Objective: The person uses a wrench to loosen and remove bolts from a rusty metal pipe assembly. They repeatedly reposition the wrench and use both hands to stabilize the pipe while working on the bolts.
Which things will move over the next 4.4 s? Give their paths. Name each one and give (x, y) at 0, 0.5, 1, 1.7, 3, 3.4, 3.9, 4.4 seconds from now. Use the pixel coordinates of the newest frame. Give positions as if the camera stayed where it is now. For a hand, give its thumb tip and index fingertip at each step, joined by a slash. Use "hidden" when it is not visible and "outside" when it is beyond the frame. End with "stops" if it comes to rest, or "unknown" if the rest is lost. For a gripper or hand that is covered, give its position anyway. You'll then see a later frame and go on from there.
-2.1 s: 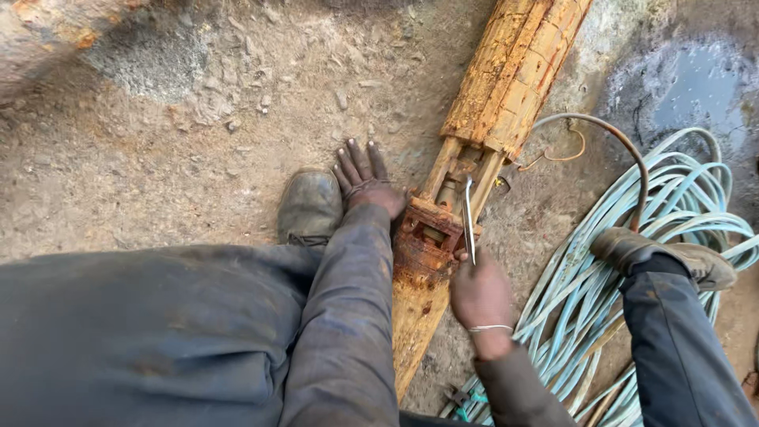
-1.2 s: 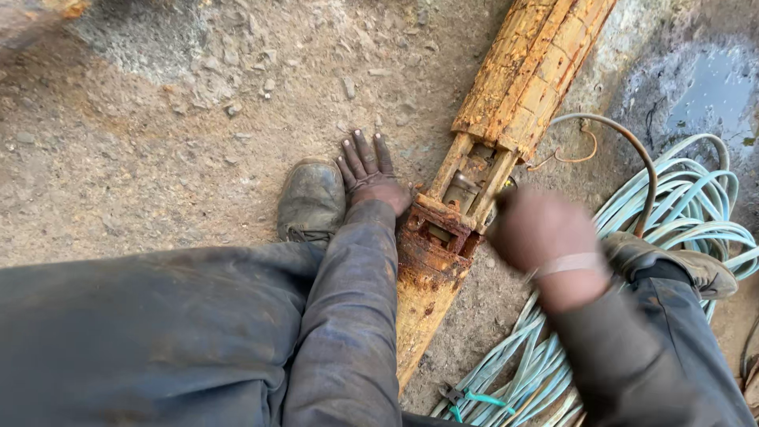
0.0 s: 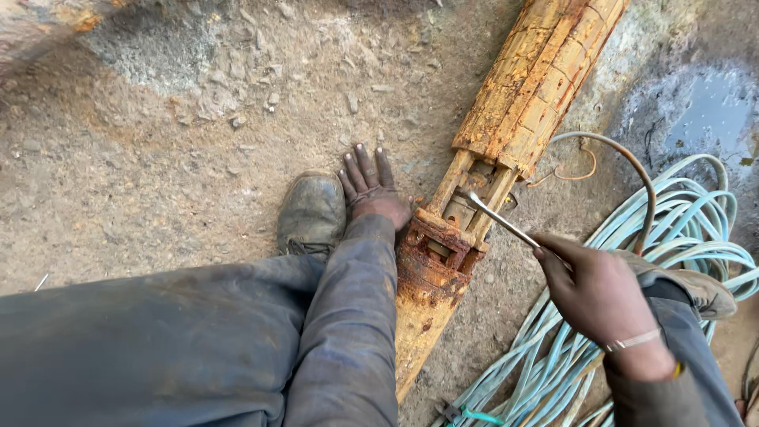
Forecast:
silver combination wrench: (516, 231) (586, 251) (552, 248) (540, 214) stops
left hand: (413, 191)/(374, 139) (442, 154)/(420, 155) (434, 157)/(421, 174) (476, 213)/(436, 160) (479, 215)/(438, 160) (477, 224)/(453, 191) (473, 216)/(447, 211) (469, 217)/(450, 206)
right hand: (543, 251)/(536, 241) (528, 245)/(505, 254) (507, 250)/(492, 260) (460, 221)/(455, 224) (460, 219)/(453, 218) (476, 212)/(463, 214) (460, 213)/(452, 211) (460, 216)/(454, 211)

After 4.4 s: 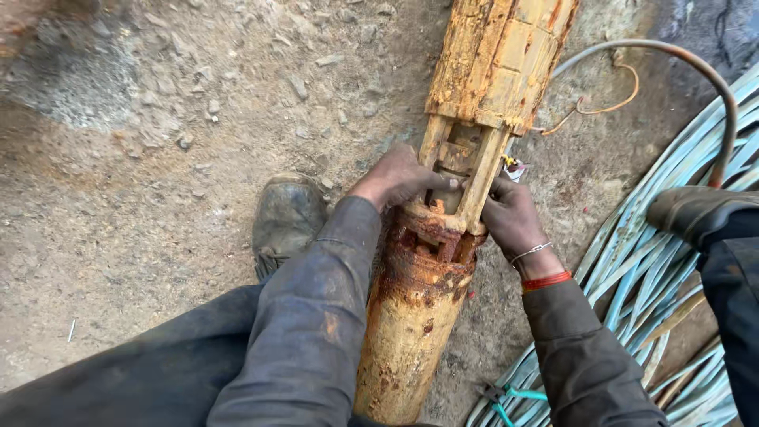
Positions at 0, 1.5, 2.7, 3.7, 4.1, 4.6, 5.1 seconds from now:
left hand: (464, 188)/(445, 175) (469, 181)/(437, 165) (471, 182)/(426, 168) (474, 173)/(425, 141) (443, 107)/(430, 105) (446, 154)/(392, 130) (441, 158)/(398, 132)
right hand: (460, 185)/(454, 179) (459, 181)/(451, 175) (460, 188)/(452, 183) (469, 165)/(467, 161) (497, 214)/(522, 194) (477, 172)/(474, 186) (458, 194)/(471, 198)

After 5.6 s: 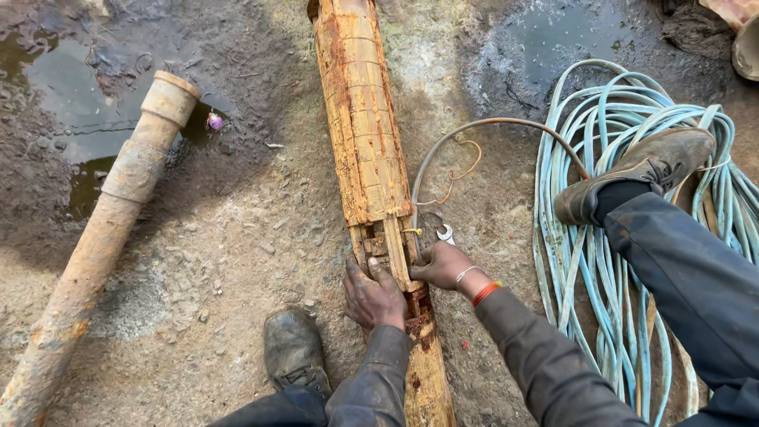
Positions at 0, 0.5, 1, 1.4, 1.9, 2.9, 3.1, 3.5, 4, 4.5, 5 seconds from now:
silver combination wrench: (447, 241) (447, 241) (459, 261) (492, 205) (486, 217) (459, 261) (465, 251) (445, 290) (454, 262) (462, 261) (453, 265)
rusty orange pump pipe assembly: (387, 247) (383, 247) (386, 247) (390, 239) (387, 245) (380, 265) (378, 265) (381, 267) (380, 265) (378, 269) (380, 262)
left hand: (376, 259)/(338, 250) (367, 254)/(338, 252) (365, 252)/(342, 250) (358, 245)/(341, 240) (385, 263)/(364, 231) (422, 305)/(409, 279) (424, 300)/(407, 255) (426, 302)/(411, 275) (423, 299)/(410, 271) (424, 304)/(411, 275) (407, 297)/(407, 251)
right hand: (404, 272)/(414, 269) (406, 272)/(413, 274) (448, 264)/(461, 259) (478, 197)/(480, 199) (477, 216)/(468, 220) (464, 250)/(446, 259) (471, 241)/(455, 249) (423, 288)/(425, 287) (462, 248)/(446, 257) (447, 269)/(439, 266) (463, 250)/(448, 258)

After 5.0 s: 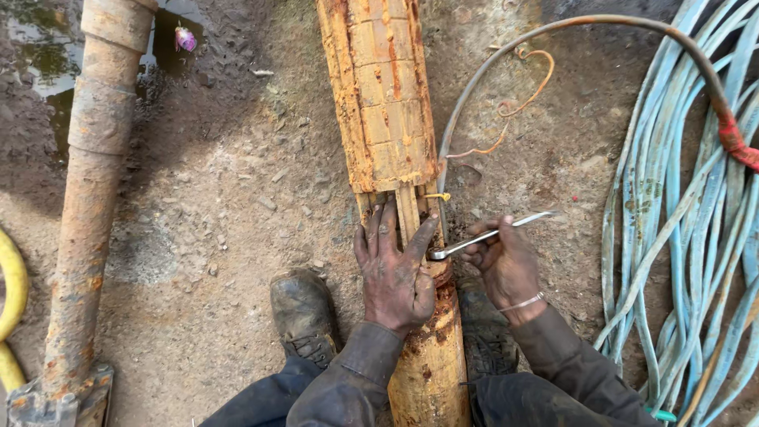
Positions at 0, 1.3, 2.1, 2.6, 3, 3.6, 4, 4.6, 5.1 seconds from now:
silver combination wrench: (490, 235) (495, 236) (532, 243) (493, 248) (489, 228) (504, 229) (424, 114) (110, 351) (131, 335)
left hand: (426, 272)/(431, 216) (432, 265)/(427, 208) (446, 248)/(429, 252) (405, 248)/(424, 222) (427, 238)/(435, 225) (467, 249)/(464, 240) (353, 205)/(355, 200) (207, 406)/(206, 384) (237, 384)/(237, 358)
right hand: (506, 210)/(485, 219) (516, 211)/(494, 217) (531, 229)/(518, 227) (481, 243)/(470, 243) (505, 199)/(487, 209) (534, 210)/(512, 208) (436, 248)/(444, 243) (447, 247)/(461, 247) (438, 251)/(441, 246)

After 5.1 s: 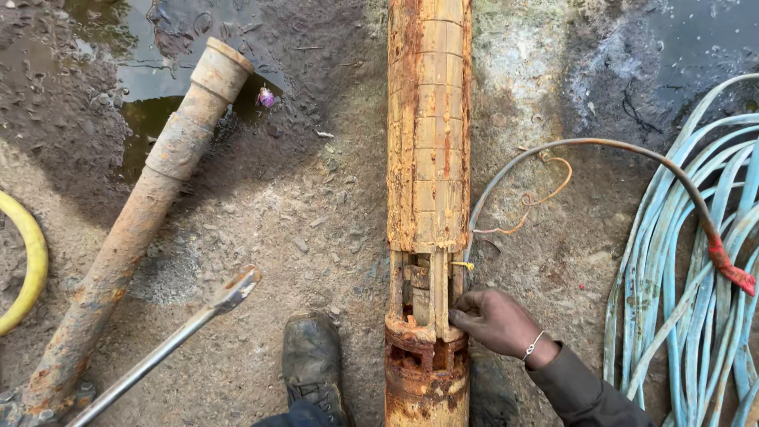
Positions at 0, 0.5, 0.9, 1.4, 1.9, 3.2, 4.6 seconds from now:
silver combination wrench: (154, 356) (485, 287) (539, 313) (534, 351) (510, 306) (512, 313) (556, 300)
left hand: (243, 425)/(245, 397) (409, 324)/(426, 321) (464, 333)/(477, 323) (448, 354)/(452, 318) (457, 342)/(460, 308) (460, 348)/(467, 309) (468, 335)/(473, 311)
right hand: (452, 319)/(454, 316) (526, 333)/(498, 345) (542, 330)/(503, 315) (499, 334)/(494, 335) (512, 287)/(492, 300) (516, 296)/(495, 301) (567, 287)/(544, 294)

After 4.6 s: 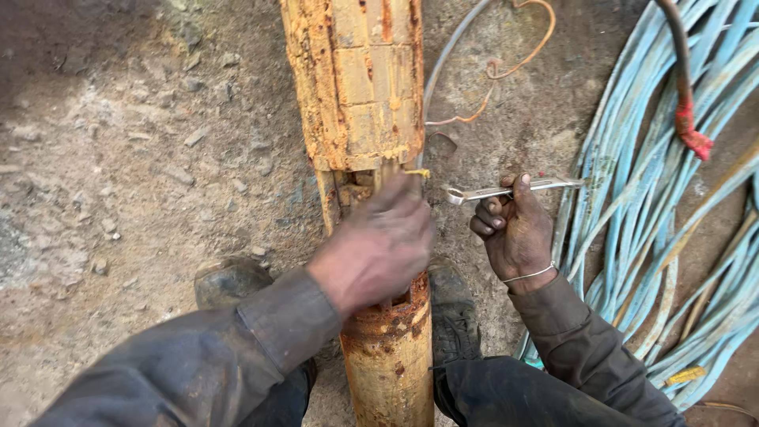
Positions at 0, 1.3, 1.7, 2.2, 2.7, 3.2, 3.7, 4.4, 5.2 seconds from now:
silver combination wrench: (516, 189) (523, 218) (523, 217) (516, 218) (515, 214) (536, 211) (504, 232) (405, 218) (316, 248)
rusty orange pump pipe assembly: (370, 202) (370, 202) (370, 202) (370, 202) (370, 202) (370, 202) (370, 202) (354, 201) (325, 207)
left hand: (423, 247)/(425, 217) (402, 235)/(430, 201) (401, 234)/(430, 198) (392, 222)/(430, 196) (411, 248)/(444, 210) (429, 229)/(439, 208) (311, 226)/(297, 181) (313, 252)/(322, 211) (338, 292)/(344, 244)
right hand: (529, 172)/(503, 184) (533, 207)/(504, 215) (533, 206)/(507, 215) (526, 207)/(500, 215) (522, 208)/(497, 210) (535, 205)/(515, 212) (529, 244)/(521, 213) (442, 251)/(431, 211) (170, 282)/(245, 292)

